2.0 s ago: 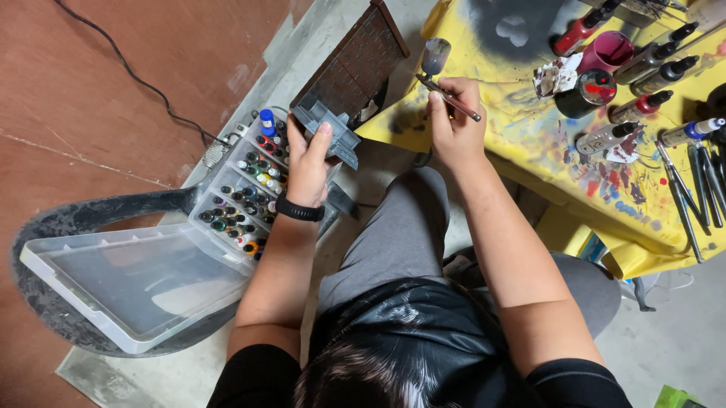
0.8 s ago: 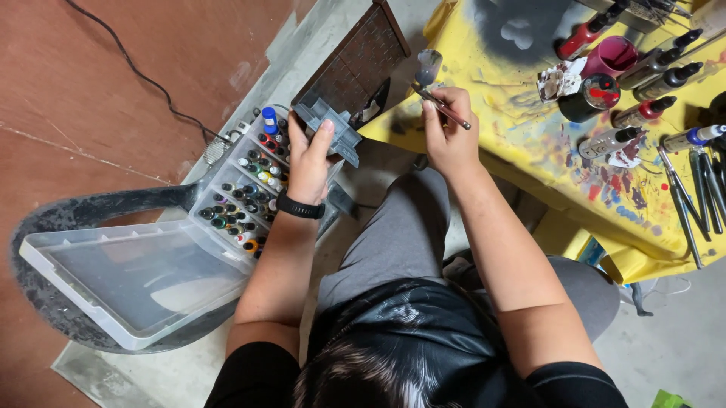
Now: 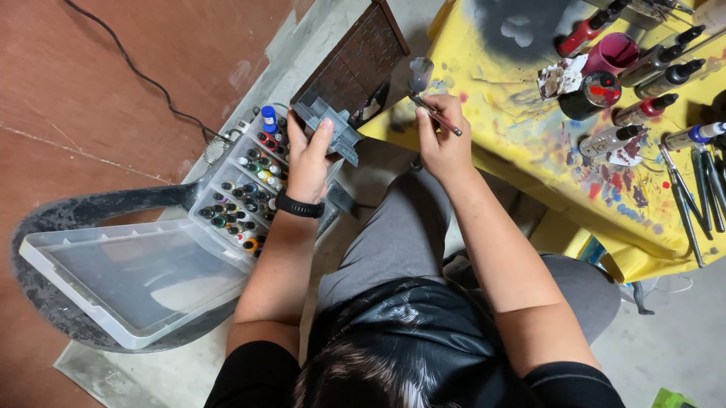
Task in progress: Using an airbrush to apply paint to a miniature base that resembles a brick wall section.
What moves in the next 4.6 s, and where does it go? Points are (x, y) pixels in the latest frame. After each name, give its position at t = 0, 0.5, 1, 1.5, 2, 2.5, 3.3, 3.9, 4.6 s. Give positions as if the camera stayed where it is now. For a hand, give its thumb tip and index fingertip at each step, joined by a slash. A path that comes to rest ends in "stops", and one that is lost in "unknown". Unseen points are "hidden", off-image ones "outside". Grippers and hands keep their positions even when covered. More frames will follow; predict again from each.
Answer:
miniature brick wall with gray octagonal base: (345, 86) (348, 86) (348, 84) (344, 69) (346, 63) (355, 70) (348, 63) (352, 67) (353, 71)
airbrush with red handle and paint cup: (427, 108) (417, 95) (417, 102) (428, 102) (422, 96) (423, 87) (419, 108) (413, 99) (404, 100)
left hand: (327, 123)/(291, 109) (330, 121)/(292, 109) (329, 119)/(291, 110) (314, 93)/(287, 88) (326, 83)/(284, 74) (337, 97)/(291, 79) (330, 90)/(284, 72) (332, 91)/(291, 78) (336, 93)/(296, 75)
right hand: (422, 108)/(427, 102) (410, 94)/(416, 86) (410, 100)/(416, 93) (419, 101)/(424, 81) (413, 94)/(417, 83) (413, 80)/(418, 70) (413, 107)/(418, 98) (404, 99)/(411, 89) (395, 99)/(401, 89)

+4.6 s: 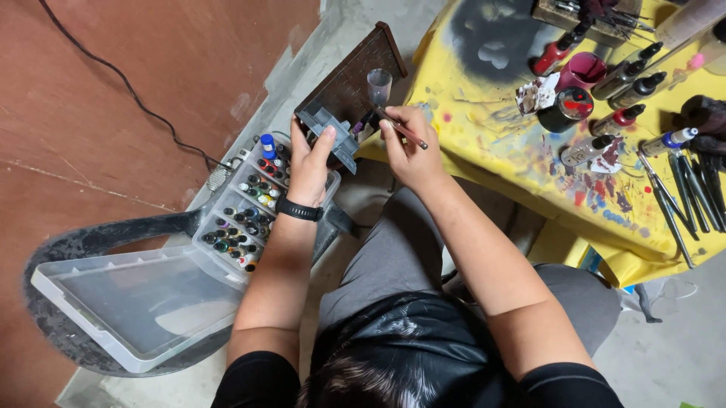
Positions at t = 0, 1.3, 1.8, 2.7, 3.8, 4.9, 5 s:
airbrush with red handle and paint cup: (392, 122) (387, 128) (389, 139) (388, 143) (387, 138) (400, 157) (405, 160)
left hand: (330, 119)/(292, 105) (330, 121)/(293, 107) (329, 121)/(289, 107) (324, 126)/(296, 106) (325, 133)/(308, 108) (311, 137)/(316, 119) (300, 139)/(316, 124)
right hand: (384, 122)/(389, 113) (380, 129)/(383, 120) (382, 138)/(387, 129) (384, 143)/(387, 135) (381, 138)/(384, 129) (393, 157)/(396, 148) (396, 160)/(398, 147)

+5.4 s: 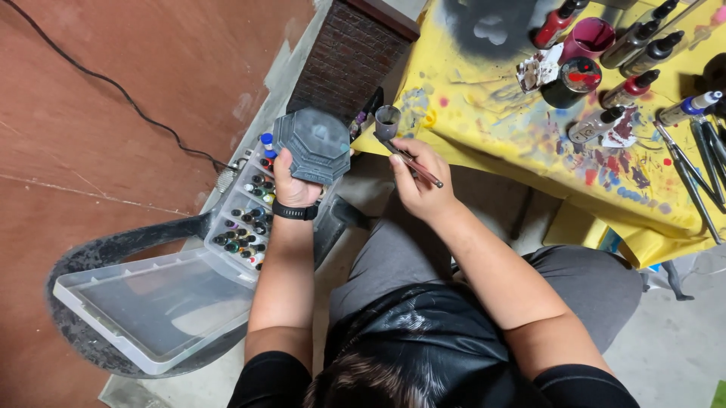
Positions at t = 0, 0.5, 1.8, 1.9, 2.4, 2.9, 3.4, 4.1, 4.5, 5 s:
miniature brick wall with gray octagonal base: (335, 92) (342, 90) (347, 96) (347, 97) (349, 96) (349, 98) (349, 100) (331, 92) (314, 90) (316, 90)
airbrush with red handle and paint cup: (403, 156) (399, 150) (358, 126) (358, 125) (361, 125) (385, 106) (425, 85) (436, 85) (431, 80) (423, 83)
left hand: (283, 146)/(311, 121) (304, 148)/(308, 121) (336, 143)/(293, 104) (337, 143)/(293, 103) (338, 145)/(295, 105) (336, 148)/(294, 106) (337, 147)/(294, 106) (296, 141)/(306, 122) (266, 141)/(293, 119) (275, 143)/(298, 122)
right hand: (395, 155)/(396, 141) (392, 150)/(396, 140) (353, 127)/(354, 115) (351, 126)/(353, 115) (354, 125)/(357, 114) (378, 108)/(381, 97) (418, 81)/(421, 72) (434, 83)/(439, 68) (429, 79)/(430, 65) (416, 81)/(420, 71)

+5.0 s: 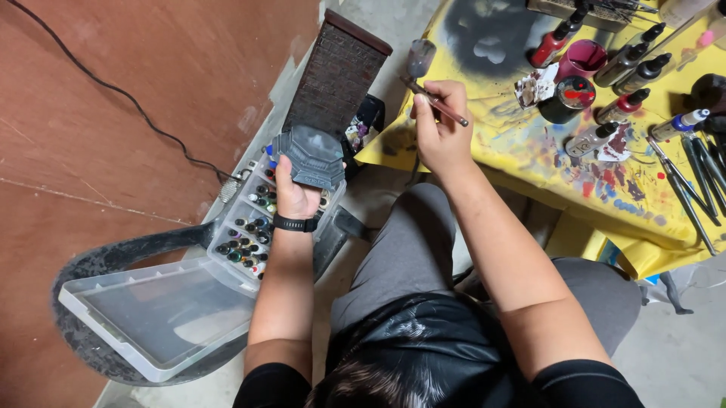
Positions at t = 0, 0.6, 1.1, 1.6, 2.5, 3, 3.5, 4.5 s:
miniature brick wall with gray octagonal base: (324, 103) (326, 101) (329, 101) (327, 109) (292, 116) (295, 115) (296, 116) (261, 134)
airbrush with red handle and paint cup: (428, 97) (394, 141) (381, 153) (403, 158) (423, 170) (427, 169) (427, 169) (531, 178)
left hand: (284, 154)/(305, 134) (283, 153)/(304, 132) (289, 154)/(306, 132) (288, 170)/(298, 141) (260, 169)/(288, 149) (262, 167)/(292, 148) (262, 168)/(293, 150) (230, 198)/(261, 165)
right hand: (421, 96)/(425, 86) (387, 140)/(390, 134) (375, 154)/(378, 147) (397, 159)/(398, 145) (416, 170)/(418, 156) (420, 169)/(422, 155) (420, 169)/(423, 155) (521, 177)/(534, 168)

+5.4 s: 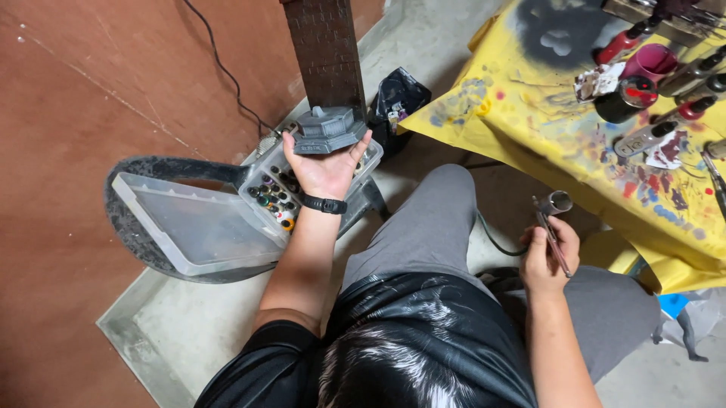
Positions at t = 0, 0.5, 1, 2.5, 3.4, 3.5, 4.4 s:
miniature brick wall with gray octagonal base: (328, 77) (330, 89) (333, 87) (385, 91) (421, 130) (421, 121) (251, 70)
airbrush with red handle and paint cup: (549, 227) (540, 236) (542, 242) (552, 252) stops
left hand: (281, 125)/(323, 113) (288, 129)/(322, 122) (292, 127)/(323, 121) (311, 150)/(339, 119) (315, 161)/(344, 126) (315, 160)/(345, 124) (247, 152)/(263, 107)
right hand: (541, 228)/(551, 220) (531, 236)/(532, 226) (530, 239)/(525, 233) (537, 252)/(536, 243) (541, 256)/(540, 247) stops

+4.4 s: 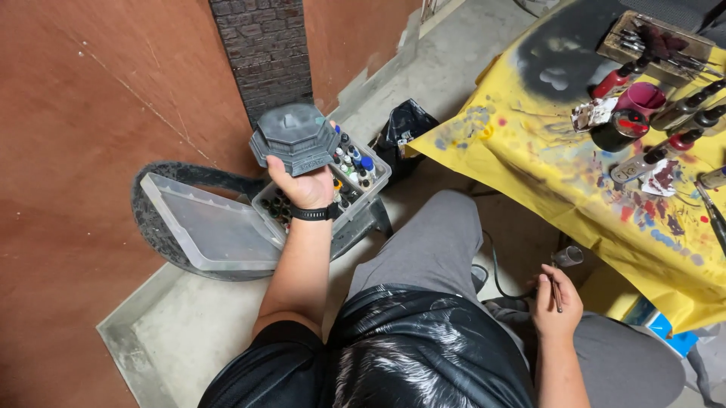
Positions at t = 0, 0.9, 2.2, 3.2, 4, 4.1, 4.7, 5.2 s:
miniature brick wall with gray octagonal base: (280, 85) (281, 84) (556, 7) (547, 8) (528, 29) (527, 34) (534, 49) (535, 50)
left hand: (269, 157)/(287, 119) (287, 150)/(280, 126) (491, 37)/(522, 39) (482, 45)/(515, 42) (472, 67)/(496, 59) (472, 70)/(496, 62) (477, 79)/(496, 72) (485, 80)/(504, 72)

